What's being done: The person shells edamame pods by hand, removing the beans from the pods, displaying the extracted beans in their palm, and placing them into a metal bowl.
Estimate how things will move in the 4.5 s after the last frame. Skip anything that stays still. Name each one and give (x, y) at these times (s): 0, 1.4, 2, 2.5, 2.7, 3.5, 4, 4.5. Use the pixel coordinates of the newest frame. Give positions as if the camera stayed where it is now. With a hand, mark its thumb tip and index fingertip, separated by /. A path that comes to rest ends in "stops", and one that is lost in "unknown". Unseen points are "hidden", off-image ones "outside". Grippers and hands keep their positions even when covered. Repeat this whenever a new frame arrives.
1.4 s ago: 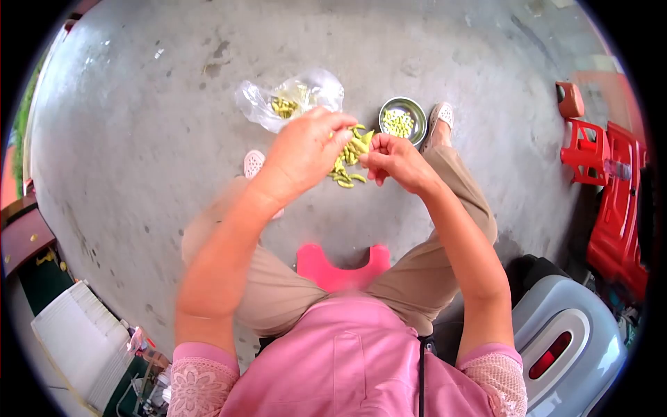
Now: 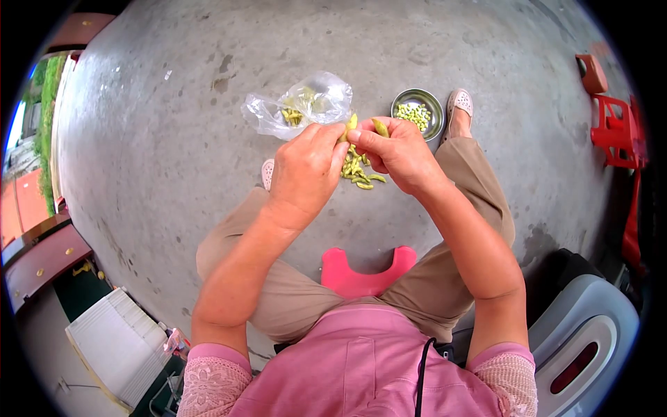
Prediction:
green edamame pod: (351, 125) (359, 138) (356, 140) (348, 153) (329, 174) (300, 100) hidden hidden
green edamame pod: (380, 127) (393, 118) (388, 120) (370, 137) (347, 156) (315, 89) (379, 151) (381, 143)
handful of shelled edamame beans: hidden hidden hidden (251, 118) (250, 121) (206, 123) (306, 152) hidden
left hand: (345, 149)/(342, 133) (350, 134)/(355, 144) (352, 144)/(359, 149) (233, 95)/(246, 84) (231, 98)/(245, 88) (184, 103)/(199, 92) (311, 119)/(324, 113) (375, 140)/(380, 150)
right hand: (353, 133)/(357, 142) (370, 119)/(376, 136) (366, 120)/(365, 132) (353, 140)/(356, 147) (333, 163)/(336, 169) (305, 94)/(309, 96) (377, 117)/(348, 133) (380, 112)/(350, 128)

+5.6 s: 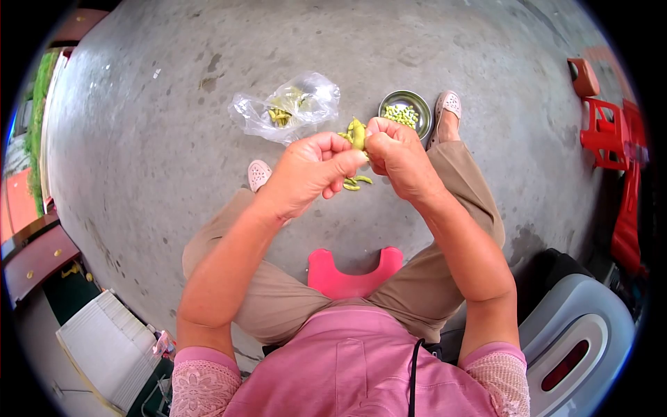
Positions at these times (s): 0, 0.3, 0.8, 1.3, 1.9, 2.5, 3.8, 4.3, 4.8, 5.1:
green edamame pod: (359, 137) (352, 139) (352, 150) (347, 150) (349, 133) (354, 139) (306, 167) (296, 167) (275, 148) (234, 89)
handful of shelled edamame beans: hidden hidden (329, 181) (329, 179) (327, 177) (326, 176) (280, 179) (274, 174) (170, 139) (146, 159)
left hand: (358, 153)/(354, 160) (355, 156)/(351, 164) (345, 149)/(358, 162) (338, 144)/(357, 159) (346, 142)/(351, 157) (338, 151)/(349, 150) (288, 160)/(308, 148) (279, 149)/(296, 146) (154, 124)/(165, 107) (133, 147)/(139, 127)
right hand: (367, 140)/(374, 146) (363, 145)/(372, 149) (366, 145)/(372, 147) (363, 144)/(369, 152) (358, 139)/(362, 148) (368, 135)/(374, 143) (323, 149)/(331, 156) (316, 153)/(322, 158) (287, 141)/(293, 148) (245, 87)/(242, 91)

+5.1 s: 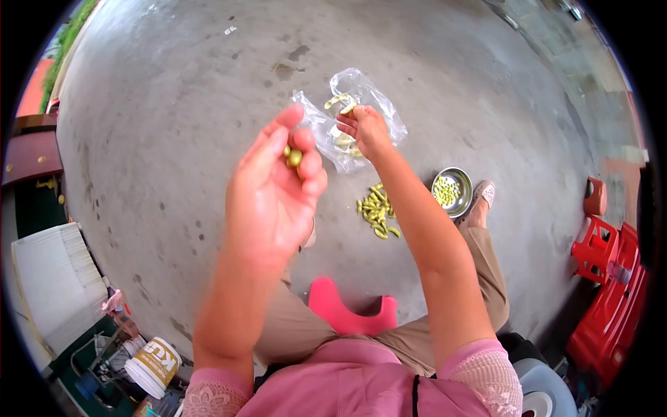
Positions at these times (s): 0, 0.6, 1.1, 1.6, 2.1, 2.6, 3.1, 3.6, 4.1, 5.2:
handful of shelled edamame beans: (293, 157) (288, 169) (336, 167) (408, 183) (446, 193) (457, 257) (373, 349) (386, 352) (388, 323) (404, 296)
left hand: (281, 130)/(298, 108) (271, 152)/(294, 128) (335, 142)/(351, 127) (401, 161)/(406, 154) (460, 181)/(457, 174) (464, 229)/(483, 245) (370, 338)/(391, 336) (383, 337)/(405, 340) (391, 322)/(407, 310) (312, 230)/(315, 208)
right hand: (353, 108)/(347, 110) (348, 118)/(353, 113) (463, 173)/(463, 172) (446, 319)/(444, 322) (441, 310)/(440, 312) (528, 278)/(521, 280) (401, 393)/(399, 387) (409, 380)/(405, 372) (411, 307)/(403, 304) (413, 281)/(407, 280)

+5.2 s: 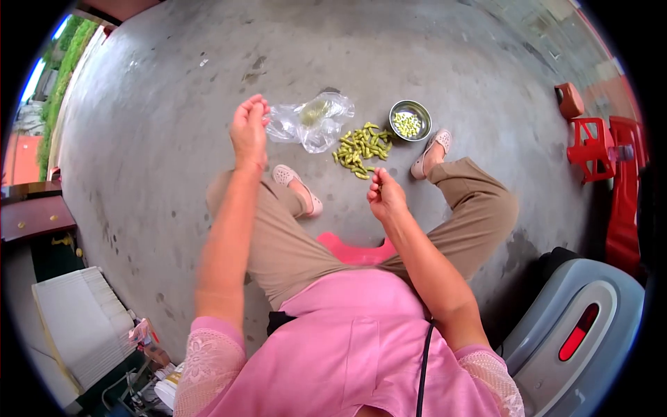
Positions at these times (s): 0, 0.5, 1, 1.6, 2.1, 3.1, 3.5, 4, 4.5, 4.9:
curved green edamame pod: (372, 169) (372, 169) (372, 169) (372, 169) (372, 169) (372, 169) (373, 170) (375, 162) (382, 188) (370, 194)
left hand: (259, 102)/(262, 95) (310, 83)/(308, 79) (298, 76)/(296, 73) (280, 71)/(280, 68) (285, 70)/(284, 67) (289, 70)/(290, 67) (312, 80)/(315, 72) (307, 70)/(309, 64) (373, 194)/(379, 194) (366, 204)/(369, 197)
right hand: (380, 170)/(375, 171) (416, 123)/(413, 124) (404, 116)/(400, 118) (329, 109)/(334, 92) (327, 123)/(326, 117) (363, 82)/(366, 80) (376, 171)/(379, 168) (377, 165)/(380, 162) (384, 191)/(383, 190) (370, 200)/(368, 197)

